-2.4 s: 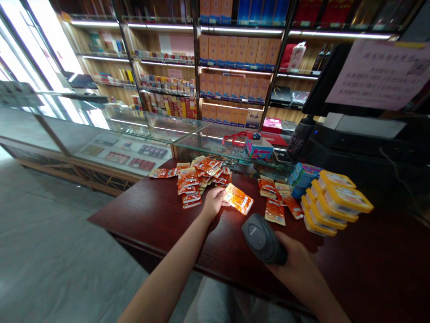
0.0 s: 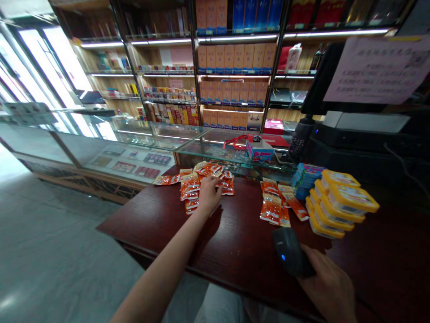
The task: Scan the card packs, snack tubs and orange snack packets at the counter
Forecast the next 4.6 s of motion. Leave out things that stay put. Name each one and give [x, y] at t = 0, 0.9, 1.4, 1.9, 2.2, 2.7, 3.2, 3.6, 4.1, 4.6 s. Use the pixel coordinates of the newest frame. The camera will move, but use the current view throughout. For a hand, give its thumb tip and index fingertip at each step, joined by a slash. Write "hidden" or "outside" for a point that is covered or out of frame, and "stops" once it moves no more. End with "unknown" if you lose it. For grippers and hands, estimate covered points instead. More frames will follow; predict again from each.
dark grey barcode scanner: [291, 252] [290, 253] [290, 253] [285, 240] [282, 239] [281, 240] [291, 243] [294, 245] [295, 250] [294, 250]
orange snack packet: [189, 183] [192, 181] [184, 176] [240, 191] [242, 196] [250, 197] [258, 199] [282, 203] [285, 208] [285, 208]
left hand: [223, 186]/[225, 182] [199, 187]/[187, 184] [183, 182]/[183, 184] [243, 200]/[234, 203] [244, 205]/[236, 207] unknown
right hand: [300, 263]/[297, 248] [303, 261]/[297, 249] [302, 261]/[296, 249] [283, 252]/[280, 238] [271, 252]/[271, 236] [276, 256]/[273, 242] [300, 254]/[298, 241] [301, 254]/[300, 241] [301, 257]/[301, 244] [298, 259]/[300, 246]

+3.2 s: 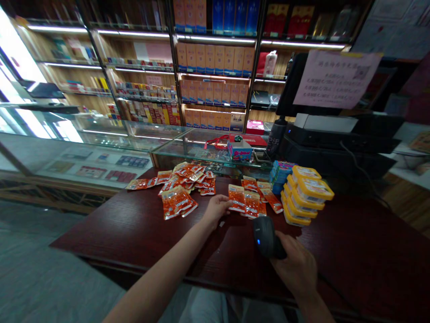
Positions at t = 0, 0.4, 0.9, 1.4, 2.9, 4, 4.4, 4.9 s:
dark grey barcode scanner: [267, 238] [270, 240] [270, 244] [269, 244] [249, 239] [268, 239] [268, 239] [270, 243]
orange snack packet: [237, 198] [260, 201] [263, 206] stops
orange snack packet: [179, 198] [179, 198] [179, 198] [179, 199] [210, 198] [252, 183] stops
left hand: [236, 202]/[230, 203] [260, 214]/[262, 207] [238, 201]/[241, 198] [189, 202]/[169, 195] [216, 208]/[209, 195] [253, 186]/[248, 186] [249, 187]/[246, 186] [194, 195]/[190, 187]
right hand: [275, 247]/[273, 235] [276, 247]/[275, 235] [275, 250]/[275, 238] [272, 252]/[275, 240] [239, 254]/[239, 238] [277, 247]/[274, 235] [276, 248]/[274, 236] [276, 250]/[274, 239]

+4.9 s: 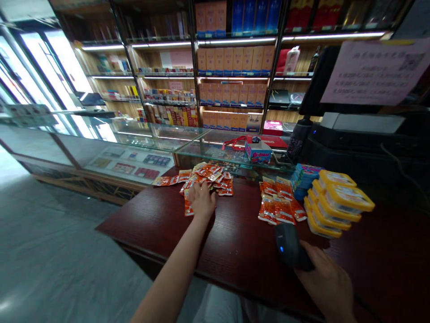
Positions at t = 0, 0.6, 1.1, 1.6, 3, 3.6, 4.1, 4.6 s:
dark grey barcode scanner: [292, 248] [292, 247] [286, 241] [270, 231] [281, 246] stops
orange snack packet: [205, 201] [211, 206] [227, 202] [229, 195] [260, 187] [273, 188] stops
orange snack packet: [189, 204] [189, 204] [189, 204] [189, 204] [189, 204] [189, 204] [192, 199] [221, 200]
left hand: [213, 193]/[209, 184] [215, 197]/[203, 182] [226, 199]/[222, 199] [227, 197]/[222, 198] [256, 183]/[254, 184] [242, 190]/[243, 186] [201, 199]/[192, 192] [225, 197]/[221, 192]
right hand: [298, 257]/[297, 244] [297, 255]/[298, 244] [289, 253]/[287, 239] [260, 244]/[261, 231] [293, 255]/[286, 242] stops

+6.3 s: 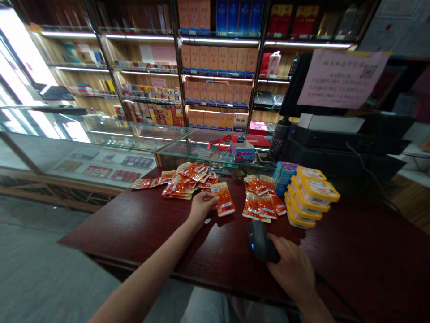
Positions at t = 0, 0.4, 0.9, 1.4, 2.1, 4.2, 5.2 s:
orange snack packet: [222, 199] [261, 196] [276, 203] stops
orange snack packet: hidden hidden hidden hidden [190, 175] [220, 191] [246, 201]
left hand: [221, 197]/[215, 199] [258, 191]/[254, 192] [240, 197]/[241, 197] [201, 180]/[204, 179] [202, 175]/[200, 176] [225, 198]/[221, 190] [244, 200]/[239, 201]

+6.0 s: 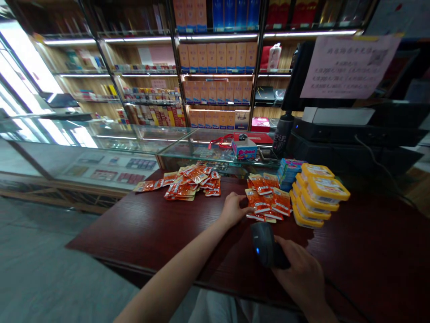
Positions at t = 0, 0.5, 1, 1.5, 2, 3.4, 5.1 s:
dark grey barcode scanner: [267, 247] [267, 247] [267, 247] [264, 243] [258, 234] [269, 246] [270, 238]
orange snack packet: hidden [181, 185] [182, 188] [214, 192] [216, 194] [264, 191] [259, 194]
left hand: [252, 208]/[247, 202] [199, 175]/[183, 172] [196, 179]/[188, 181] [219, 194]/[208, 191] [223, 200]/[210, 185] [259, 192]/[260, 189] [217, 197]/[210, 193]
right hand: [275, 254]/[273, 239] [276, 257]/[273, 240] [276, 257]/[272, 241] [273, 255]/[269, 237] [253, 248]/[253, 232] [282, 254]/[276, 240] [272, 251]/[270, 236]

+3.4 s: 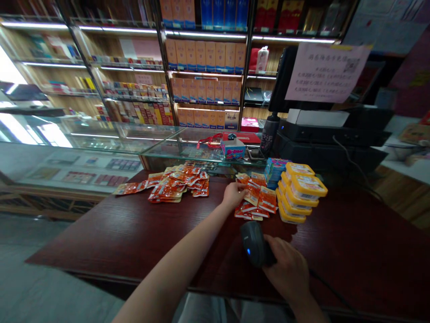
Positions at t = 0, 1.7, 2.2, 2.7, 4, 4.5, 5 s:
dark grey barcode scanner: [256, 245] [257, 237] [242, 224] [242, 225] [249, 240] stops
orange snack packet: hidden [205, 189] [206, 193] [208, 193] [252, 181] stops
left hand: [247, 192]/[248, 189] [204, 198]/[197, 194] [208, 202]/[203, 205] [210, 203]/[206, 206] [247, 183]/[248, 181] [202, 181]/[205, 179] [194, 176]/[196, 172]
right hand: [268, 252]/[262, 239] [258, 250]/[256, 235] [230, 241]/[236, 240] [231, 239]/[233, 232] [262, 248]/[255, 233] stops

